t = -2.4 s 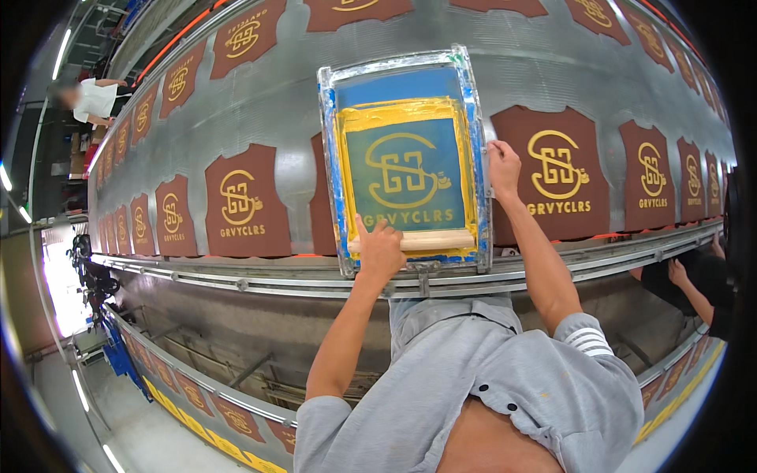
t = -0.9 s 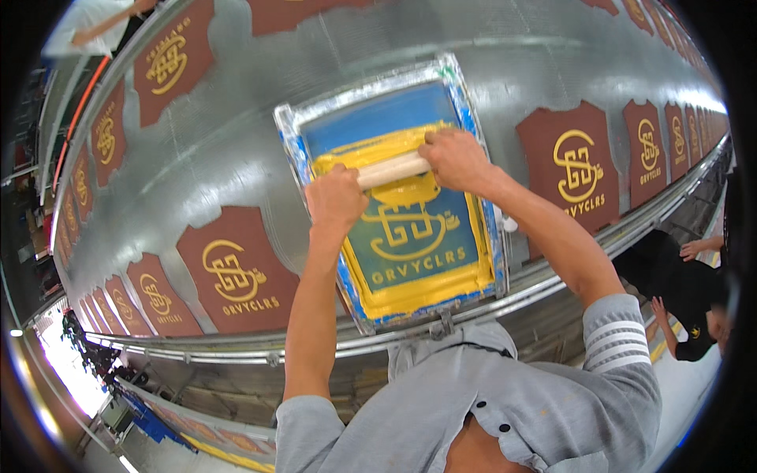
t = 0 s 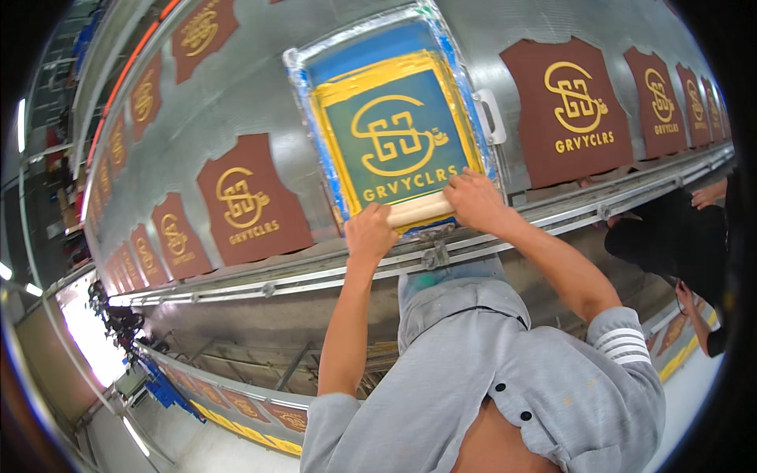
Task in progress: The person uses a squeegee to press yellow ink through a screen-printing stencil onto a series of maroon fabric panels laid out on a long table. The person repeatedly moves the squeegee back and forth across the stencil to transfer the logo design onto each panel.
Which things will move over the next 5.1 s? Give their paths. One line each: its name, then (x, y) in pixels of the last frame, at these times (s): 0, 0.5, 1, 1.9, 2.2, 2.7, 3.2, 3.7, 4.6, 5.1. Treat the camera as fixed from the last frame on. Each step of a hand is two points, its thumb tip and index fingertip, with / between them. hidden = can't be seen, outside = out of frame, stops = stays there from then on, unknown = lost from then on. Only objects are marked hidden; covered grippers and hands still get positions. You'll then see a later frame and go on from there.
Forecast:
screen-printing frame with logo stencil: (392, 122) (394, 126) (267, 170) (264, 175) (252, 181) (252, 181) (252, 181) (252, 181) (192, 212) (189, 219)
wooden squeegee: (416, 210) (418, 210) (290, 240) (274, 233) (253, 193) (243, 164) (263, 232) (273, 245) (208, 265) (200, 271)
left hand: (389, 225)/(388, 215) (407, 222)/(407, 208) (281, 249)/(282, 243) (262, 240)/(264, 236) (240, 201)/(243, 195) (225, 180)/(229, 170) (247, 245)/(250, 232) (257, 257)/(254, 248) (202, 270)/(204, 262) (195, 276)/(198, 269)
right hand: (454, 217)/(455, 202) (481, 87)/(483, 83) (335, 129)/(340, 127) (311, 136)/(321, 130) (266, 185)/(270, 178) (264, 156)/(262, 154) (286, 229)/(285, 225) (268, 228)/(270, 195) (215, 191)/(221, 187) (211, 194)/(218, 189)

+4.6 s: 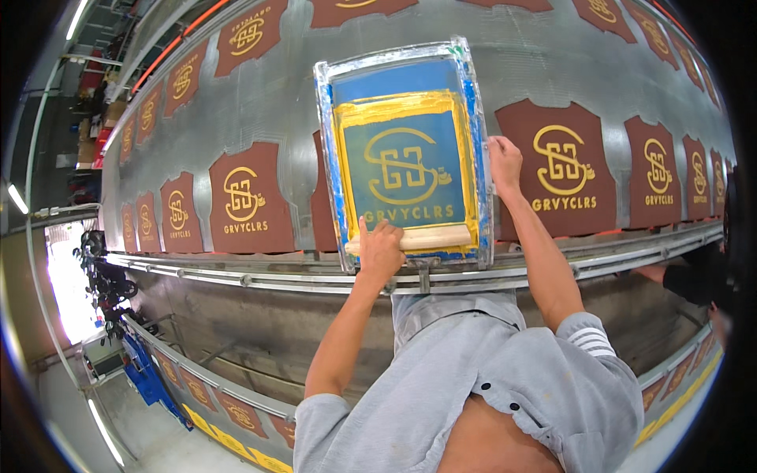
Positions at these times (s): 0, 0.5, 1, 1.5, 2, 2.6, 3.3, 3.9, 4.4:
screen-printing frame with logo stencil: (403, 155) (385, 164) (389, 158) (382, 161) (382, 161) (382, 161) (322, 167) (261, 186) (267, 181)
wooden squeegee: (409, 239) (387, 246) (388, 224) (380, 133) (382, 182) (383, 246) (333, 246) (263, 251) (261, 242)
left hand: (392, 246)/(401, 234) (371, 252)/(380, 242) (370, 227)/(372, 223) (345, 140)/(346, 139) (351, 194)/(354, 180) (361, 256)/(358, 246) (319, 256)/(322, 244) (254, 257)/(256, 248) (247, 243)/(254, 239)
right hand: (491, 140)/(489, 140) (469, 142)/(470, 141) (469, 136)/(475, 131) (418, 129)/(414, 125) (422, 185)/(418, 179) (411, 253)/(410, 235) (403, 142)/(406, 142) (314, 166)/(319, 164) (312, 162)/(320, 159)

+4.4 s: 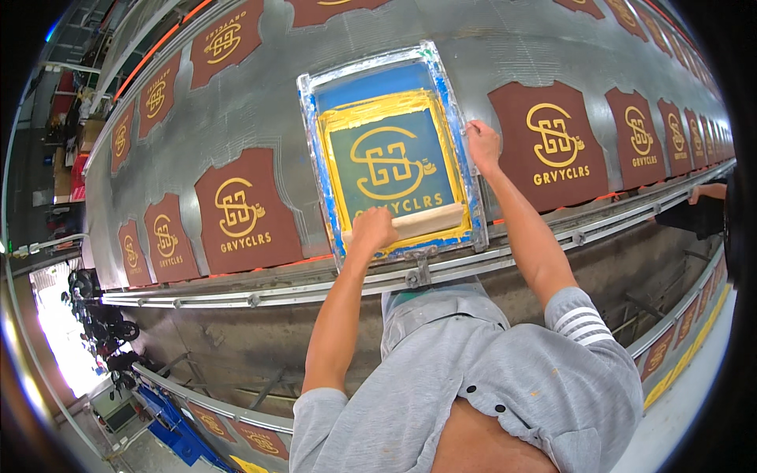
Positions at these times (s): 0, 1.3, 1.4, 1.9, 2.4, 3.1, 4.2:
screen-printing frame with logo stencil: (389, 151) (387, 150) (387, 150) (387, 150) (352, 158) (255, 195) (240, 193)
wooden squeegee: (405, 226) (396, 196) (401, 220) (403, 235) (373, 241) (268, 264) (241, 172)
left hand: (384, 231)/(388, 225) (363, 217)/(368, 199) (369, 237)/(374, 220) (373, 246)/(374, 233) (354, 250)/(358, 241) (258, 271)/(261, 259) (221, 184)/(225, 180)
right hand: (470, 125)/(470, 123) (435, 197)/(432, 191) (441, 219)/(438, 214) (447, 177)/(461, 149) (443, 124)/(441, 124) (319, 164)/(323, 163) (265, 160)/(265, 158)

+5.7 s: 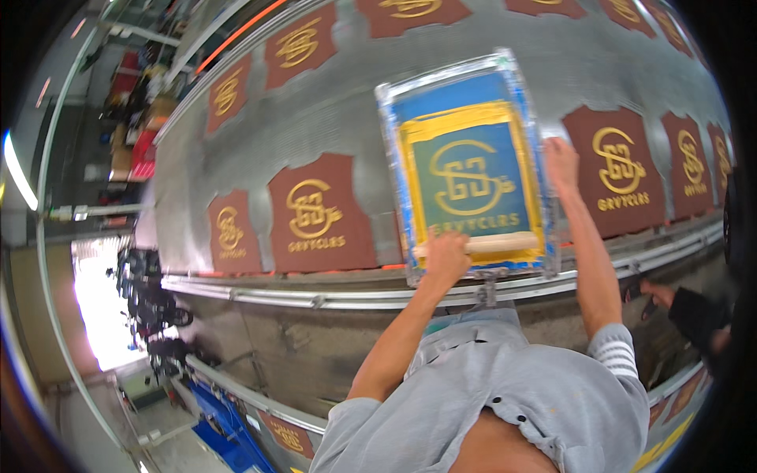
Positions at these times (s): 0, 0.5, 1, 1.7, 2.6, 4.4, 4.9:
screen-printing frame with logo stencil: (464, 168) (327, 191) (328, 199) (318, 199) (318, 199) (239, 220) (241, 218)
wooden squeegee: (477, 245) (333, 263) (325, 267) (327, 228) (312, 230) (242, 270) (248, 260)
left hand: (457, 251)/(463, 241) (316, 269)/(323, 260) (307, 272)/(316, 261) (302, 232)/(308, 227) (293, 240)/(297, 229) (231, 272)/(235, 267) (233, 265)/(239, 260)
right hand: (547, 138)/(545, 138) (383, 174)/(386, 172) (375, 176)/(380, 175) (325, 219)/(335, 203) (341, 232)/(339, 226) (258, 206)/(267, 208) (259, 205)/(268, 205)

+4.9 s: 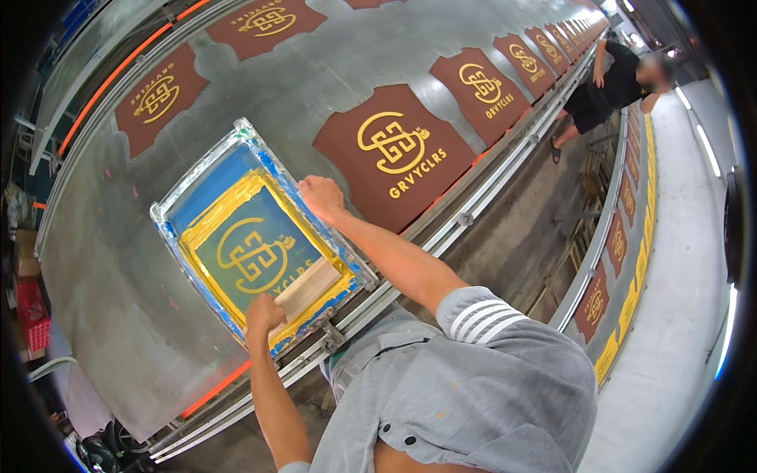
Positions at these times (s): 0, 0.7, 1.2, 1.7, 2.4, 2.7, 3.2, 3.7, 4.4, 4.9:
screen-printing frame with logo stencil: (257, 239) (248, 245) (248, 245) (248, 245) (253, 271) (251, 264) (271, 259) (536, 332) (481, 455) (478, 457)
wooden squeegee: (298, 294) (233, 224) (264, 273) (298, 312) (228, 326) (267, 327) (356, 321) (464, 302) (519, 435) (513, 439)
left hand: (280, 318)/(280, 309) (210, 248)/(212, 240) (246, 302)/(245, 284) (279, 340)/(276, 325) (243, 346)/(236, 346) (222, 320)/(219, 323) (241, 289)/(236, 277) (467, 319)/(456, 291) (515, 441)/(509, 436) (509, 444)/(505, 438)
right hand: (304, 185)/(307, 187) (259, 196)/(256, 195) (298, 253)/(293, 249) (331, 296)/(318, 287) (270, 219)/(275, 200) (282, 208)/(291, 204) (338, 218)/(340, 213) (561, 371)/(562, 363) outside outside

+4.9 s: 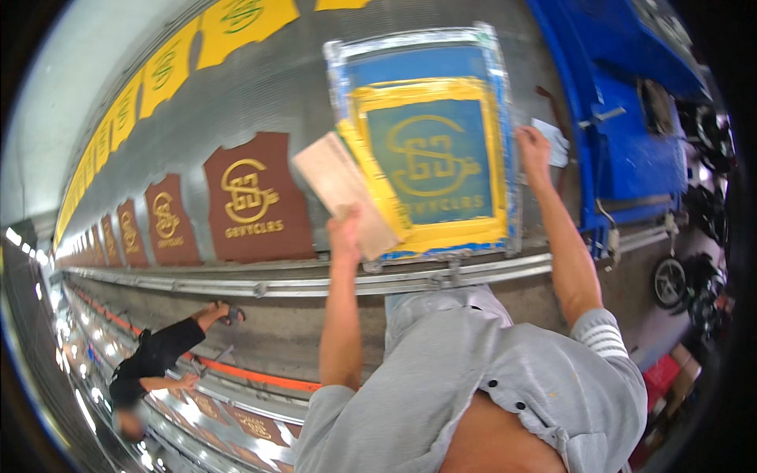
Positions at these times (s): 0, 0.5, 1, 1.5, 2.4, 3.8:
screen-printing frame with logo stencil: (423, 144) (422, 147) (424, 145) (424, 145) (424, 145) (274, 173)
wooden squeegee: (351, 194) (428, 212) (432, 207) (424, 119) (431, 240) (276, 253)
left hand: (359, 203)/(360, 202) (403, 221)/(410, 210) (408, 208)/(410, 197) (389, 125)/(390, 120) (402, 255)/(405, 238) (258, 259)/(265, 247)
right hand: (520, 132)/(520, 130) (505, 127)/(502, 125) (500, 130)/(500, 122) (463, 115)/(457, 111) (464, 247)/(461, 228) (332, 149)/(339, 155)

